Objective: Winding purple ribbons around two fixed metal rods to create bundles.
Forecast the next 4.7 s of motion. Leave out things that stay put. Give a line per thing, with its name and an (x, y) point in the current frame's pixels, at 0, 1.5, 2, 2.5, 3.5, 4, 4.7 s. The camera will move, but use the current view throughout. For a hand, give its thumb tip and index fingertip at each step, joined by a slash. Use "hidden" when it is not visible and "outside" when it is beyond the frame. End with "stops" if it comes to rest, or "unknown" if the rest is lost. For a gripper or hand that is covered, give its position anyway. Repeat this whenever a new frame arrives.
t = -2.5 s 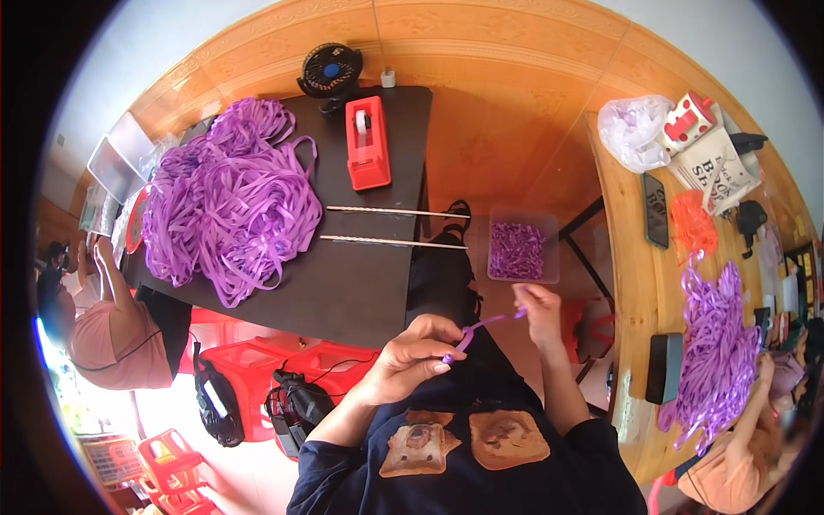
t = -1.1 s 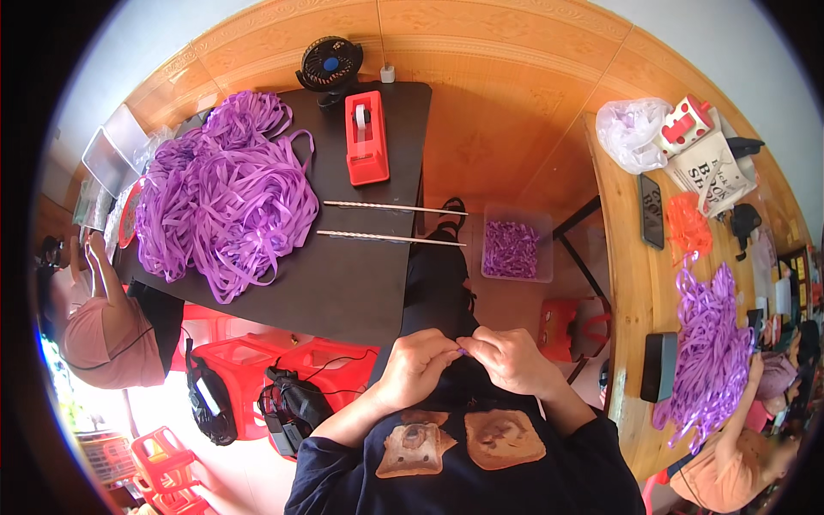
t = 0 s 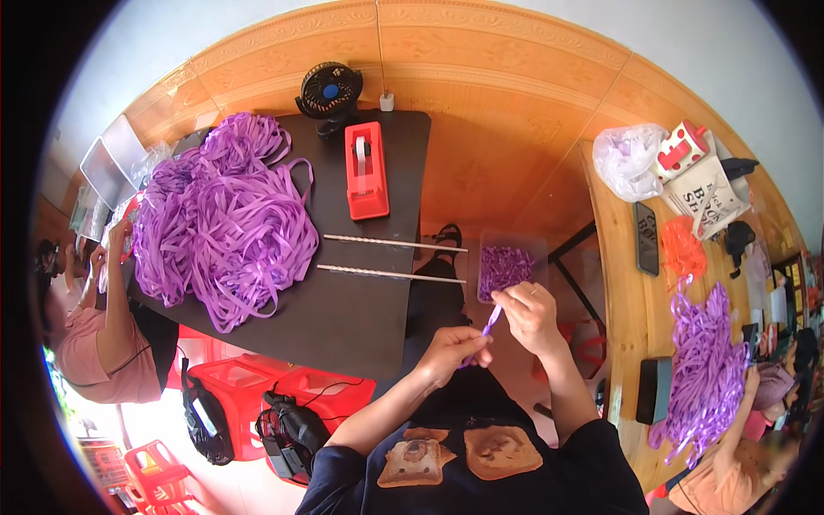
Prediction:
purple ribbon: (488, 327) (433, 322) (429, 320) (426, 329) (420, 372) (441, 387) (441, 389)
left hand: (482, 340)/(490, 343) (426, 388)/(434, 389) (406, 404)/(413, 401) (411, 395)/(417, 392) (408, 356)/(420, 352) (434, 378)/(444, 378) (433, 386)/(439, 373)
right hand: (503, 305)/(496, 299) (430, 372)/(423, 380) (431, 366)/(425, 374) (420, 402)/(417, 408) (450, 416)/(448, 414) (455, 380)/(450, 374) (448, 386)/(442, 376)

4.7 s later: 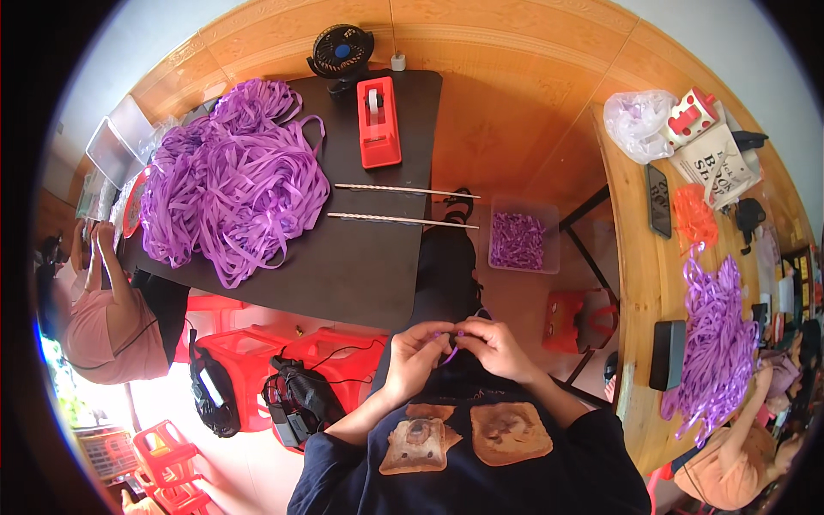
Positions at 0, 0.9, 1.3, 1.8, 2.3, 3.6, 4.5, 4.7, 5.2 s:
purple ribbon: (452, 345) (462, 338) (461, 337) (460, 335) (465, 330) (475, 215) (451, 274) (446, 281) (444, 276)
left hand: (443, 341)/(450, 328) (450, 355)/(456, 342) (446, 355)/(454, 343) (441, 360)/(453, 348) (443, 391)/(455, 376) (473, 233)/(478, 233) (448, 323)/(456, 323) (437, 342)/(445, 342) (429, 352)/(436, 345)
right hand: (459, 342)/(452, 332) (463, 357)/(477, 351) (463, 360)/(480, 353) (464, 364)/(482, 357) (467, 390)/(484, 380) (486, 183)/(483, 178) (449, 315)/(447, 314) (443, 345)/(442, 348) (440, 346)/(446, 354)

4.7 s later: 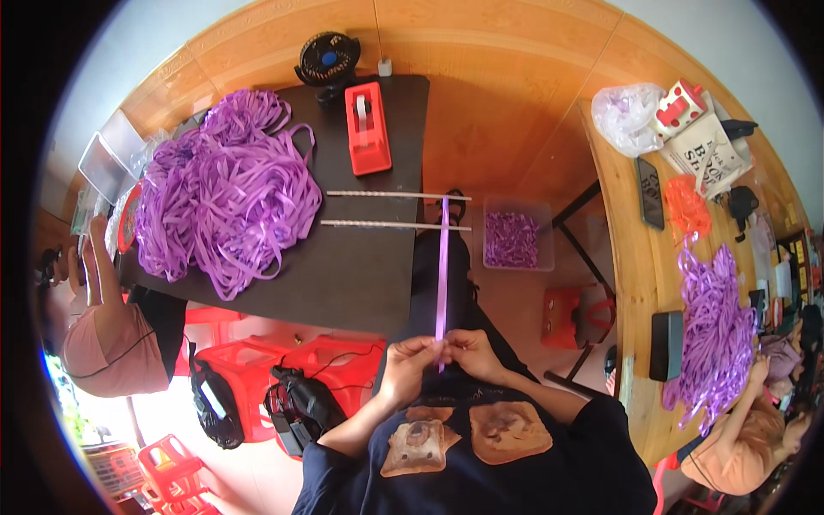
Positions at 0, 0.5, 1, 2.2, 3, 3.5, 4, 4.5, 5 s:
purple ribbon: (442, 283) (439, 278) (440, 275) (447, 277) (445, 265) (445, 259) (451, 267) (444, 174) (446, 202)
left hand: (436, 344)/(443, 344) (428, 354)/(434, 347) (419, 347)/(421, 334) (449, 298)/(444, 293) (445, 297)/(451, 292) (445, 302)/(454, 301) (434, 302)/(452, 296) (448, 253)/(457, 241) (443, 221)/(439, 204)
right hand: (442, 347)/(440, 350) (439, 348)/(445, 356) (436, 358)/(435, 360) (446, 374)/(440, 372) (473, 302)/(471, 289) (451, 271)/(445, 261) (457, 240)/(451, 229) (445, 164)/(446, 170) (447, 199)/(443, 203)

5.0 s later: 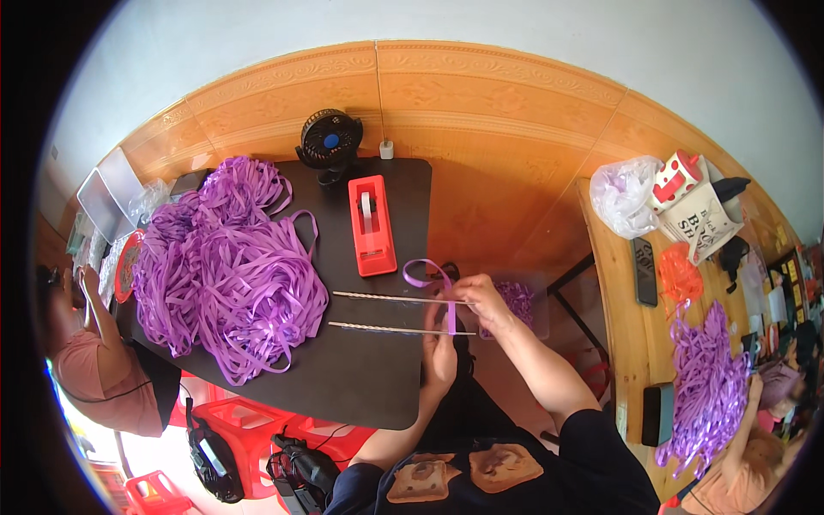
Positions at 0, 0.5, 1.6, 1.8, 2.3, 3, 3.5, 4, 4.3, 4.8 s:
purple ribbon: (449, 296) (448, 316) (450, 351) (451, 351) (449, 349) (449, 348) (452, 355) (454, 298) (451, 307) (449, 317)
left hand: (447, 318)/(442, 299) (447, 339)/(455, 338) (443, 401)/(460, 404) (442, 402)/(459, 405) (440, 401)/(452, 397) (444, 404)/(453, 406) (446, 409)/(455, 400) (453, 341)/(455, 328) (444, 314)/(444, 301) (449, 326)/(456, 317)
right hand: (449, 292)/(446, 296) (453, 354)/(453, 363) (448, 380)/(444, 384) (447, 384)/(443, 388) (446, 384)/(443, 391) (463, 385)/(457, 374) (457, 390)/(453, 382) (451, 277)/(460, 285) (448, 288)/(448, 296) (460, 333)/(453, 318)

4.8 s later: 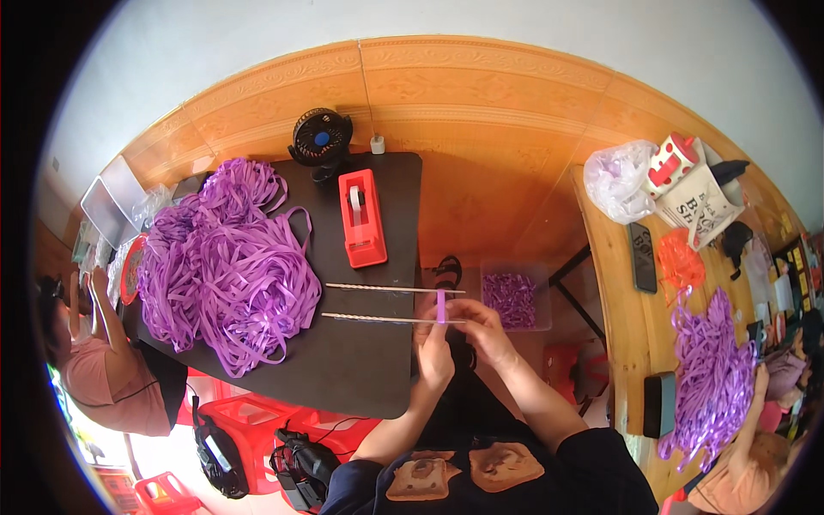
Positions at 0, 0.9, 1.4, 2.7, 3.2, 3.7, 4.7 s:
left hand: (442, 315)/(448, 306) (445, 331)/(451, 322) (396, 314)/(452, 317) (405, 314)/(458, 313) (401, 315)/(455, 317) stops
right hand: (453, 322)/(446, 307) (442, 333)/(437, 337) (474, 317)/(471, 314) (378, 252)/(382, 259) (413, 265)/(413, 269) (446, 303)/(457, 310) (444, 306)/(457, 310)

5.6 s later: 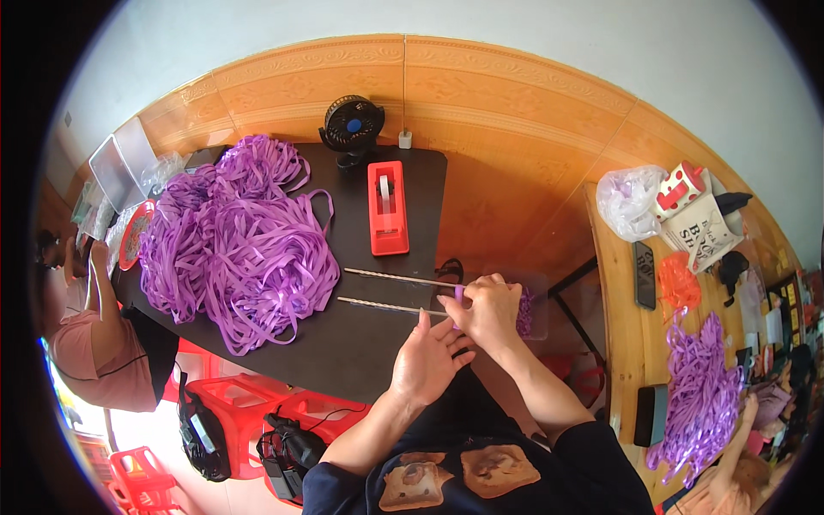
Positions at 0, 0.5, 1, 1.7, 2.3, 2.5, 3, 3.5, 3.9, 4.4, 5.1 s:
right hand: (448, 302)/(469, 302) (448, 300)/(471, 298) (470, 302)/(464, 307) (451, 304)/(439, 304) (470, 299)/(461, 276) (459, 299)/(460, 272) (455, 299)/(460, 269) (479, 276)/(444, 269) (471, 284)/(445, 268) (477, 293)/(473, 283) (452, 303)/(455, 302)

